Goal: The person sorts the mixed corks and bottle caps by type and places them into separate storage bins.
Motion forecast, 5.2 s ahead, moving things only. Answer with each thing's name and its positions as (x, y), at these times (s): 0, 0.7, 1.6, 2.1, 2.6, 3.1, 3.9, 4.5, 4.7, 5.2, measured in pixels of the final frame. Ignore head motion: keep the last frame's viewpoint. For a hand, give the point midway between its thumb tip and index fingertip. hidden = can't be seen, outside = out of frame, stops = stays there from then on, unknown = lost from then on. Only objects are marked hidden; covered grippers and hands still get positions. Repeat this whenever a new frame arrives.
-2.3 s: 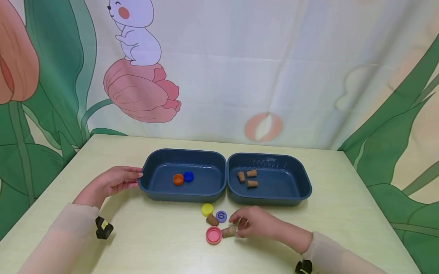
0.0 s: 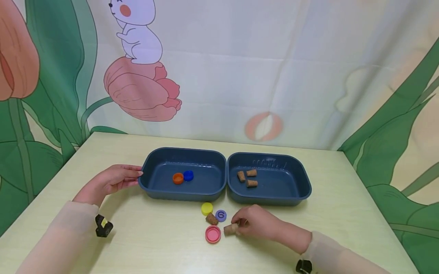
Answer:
light tan cork: (230, 229) (248, 218) (274, 181) (275, 166) (272, 164) (268, 167) (263, 171) (261, 175) stops
right hand: (229, 217) (243, 210) (265, 177) (267, 162) (264, 159) (260, 164) (256, 166) (253, 171) stops

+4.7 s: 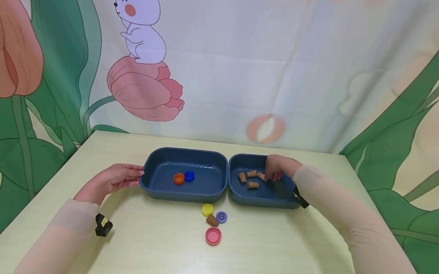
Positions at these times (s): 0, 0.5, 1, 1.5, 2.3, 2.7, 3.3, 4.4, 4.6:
right hand: (254, 174) (254, 174) (255, 174) (261, 170) (256, 178) (240, 199) (221, 210) (218, 208) (218, 208)

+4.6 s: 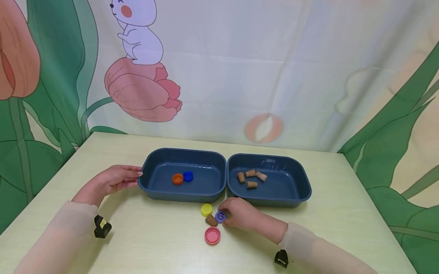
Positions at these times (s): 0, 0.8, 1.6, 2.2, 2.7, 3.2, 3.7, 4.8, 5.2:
purple bottle cap: (221, 217) (222, 216) (224, 204) (219, 170) (214, 157) (206, 154) (198, 153) (195, 164) (196, 167)
right hand: (217, 208) (218, 208) (221, 197) (216, 168) (211, 156) (204, 153) (198, 152) (193, 161) (196, 163)

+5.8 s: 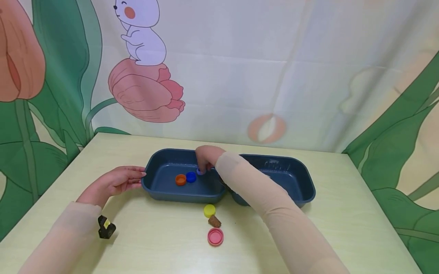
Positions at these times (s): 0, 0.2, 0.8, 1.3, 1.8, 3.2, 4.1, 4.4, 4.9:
right hand: (200, 168) (201, 169) (199, 169) (197, 164) (199, 159) (215, 186) (214, 222) stops

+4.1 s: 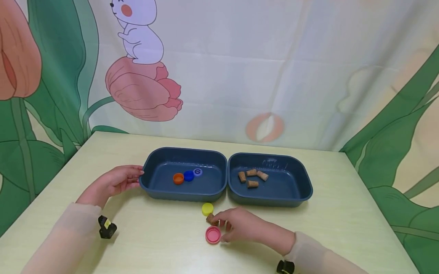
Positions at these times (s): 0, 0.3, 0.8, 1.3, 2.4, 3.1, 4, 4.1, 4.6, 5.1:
large pink bottle cap: (213, 235) (213, 235) (213, 235) (213, 235) (220, 231) (237, 217) (243, 193) (242, 191) (240, 178) (231, 171)
right hand: (212, 220) (211, 221) (212, 223) (212, 224) (217, 221) (232, 208) (238, 188) (237, 185) (234, 174) (226, 168)

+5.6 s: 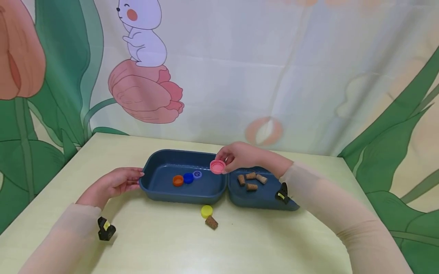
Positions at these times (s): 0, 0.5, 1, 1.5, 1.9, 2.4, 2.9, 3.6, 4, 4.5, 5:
large pink bottle cap: (218, 167) (203, 158) (189, 156) (180, 160) (179, 160) (181, 163) (180, 165) (181, 168) (181, 170) (180, 172) (179, 173)
right hand: (215, 163) (201, 156) (189, 154) (181, 156) (180, 157) (181, 159) (181, 161) (182, 164) stops

